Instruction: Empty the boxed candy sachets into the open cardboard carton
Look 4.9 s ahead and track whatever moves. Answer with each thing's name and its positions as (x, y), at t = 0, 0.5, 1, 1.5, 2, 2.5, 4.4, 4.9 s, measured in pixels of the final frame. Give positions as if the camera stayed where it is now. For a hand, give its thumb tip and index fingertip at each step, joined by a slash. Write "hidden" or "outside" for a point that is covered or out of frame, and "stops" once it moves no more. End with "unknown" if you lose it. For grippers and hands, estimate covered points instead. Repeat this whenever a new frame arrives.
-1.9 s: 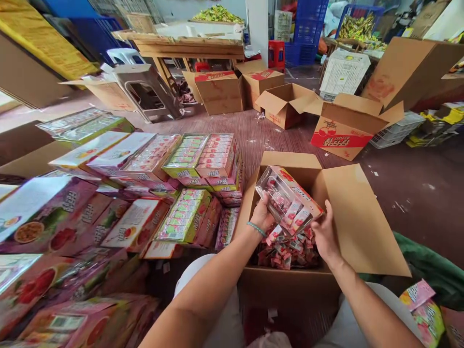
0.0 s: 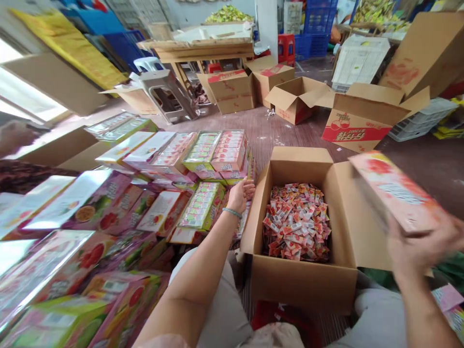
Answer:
peach-red candy box: (395, 193) hidden hidden hidden hidden hidden outside outside
purple passion fruit candy box: (238, 217) (238, 217) (238, 217) (240, 213) (235, 224) (256, 216) (301, 214) (303, 209)
open cardboard carton of sachets: (299, 230) (299, 230) (297, 220) (295, 215) (299, 222) (299, 232) stops
right hand: (384, 219)/(427, 205) (316, 230)/(321, 212) (246, 221)/(252, 222) (245, 221)/(251, 224) (246, 219)/(249, 222) (268, 228)/(262, 215) (329, 192)/(329, 197) (334, 190)/(332, 197)

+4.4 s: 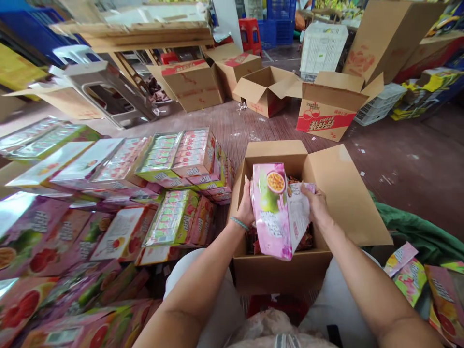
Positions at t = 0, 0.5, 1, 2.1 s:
purple passion fruit candy box: (276, 210) (279, 204) (272, 190) (276, 188)
left hand: (253, 174)/(271, 181) (255, 190)/(264, 192) (250, 185)/(261, 184) (235, 176)/(251, 177)
right hand: (300, 184)/(302, 188) (307, 180)/(307, 186) (289, 213)/(297, 182) (301, 198)/(306, 181)

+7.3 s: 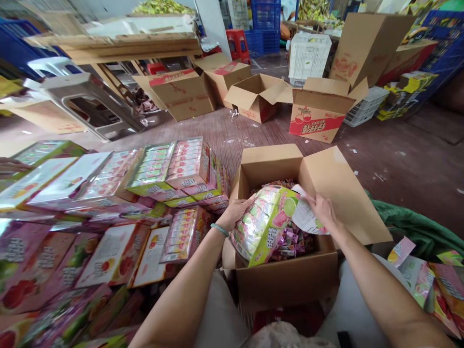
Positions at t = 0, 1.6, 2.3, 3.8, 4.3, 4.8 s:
purple passion fruit candy box: hidden hidden hidden (380, 274) (424, 243) (423, 228)
green and pink candy box: (264, 225) (282, 191) (459, 234) outside stops
white card lid with green trim: (308, 213) (418, 282) hidden hidden hidden hidden
left hand: (258, 196)/(254, 206) (239, 179)/(257, 174) unknown
right hand: (303, 197)/(313, 203) (317, 197)/(322, 166) outside (382, 275)/(396, 276) (439, 245)/(449, 268) (419, 233)/(436, 234)

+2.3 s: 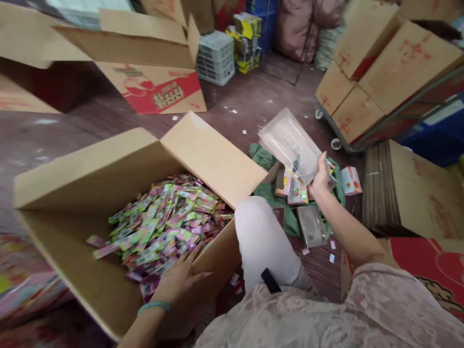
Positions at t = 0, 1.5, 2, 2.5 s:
purple passion fruit candy box: hidden (278, 201) (295, 161) (290, 152)
green and pink candy box: (294, 147) (318, 172) stops
right hand: (323, 156)/(318, 152) (279, 201)/(287, 193) (301, 157)/(309, 167) (289, 157)/(297, 152)

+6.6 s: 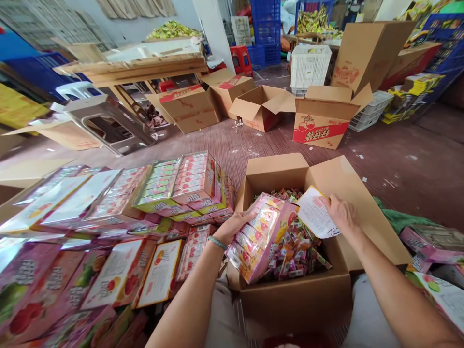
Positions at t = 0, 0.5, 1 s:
pink and yellow candy box: (261, 237) (274, 207) (284, 204)
white card lid with yellow trim: (316, 213) (297, 188) hidden
left hand: (260, 215)/(261, 212) (250, 198)/(266, 198) (237, 190)/(253, 185)
right hand: (318, 199)/(326, 205) (335, 192)/(314, 191) (307, 210)/(323, 180)

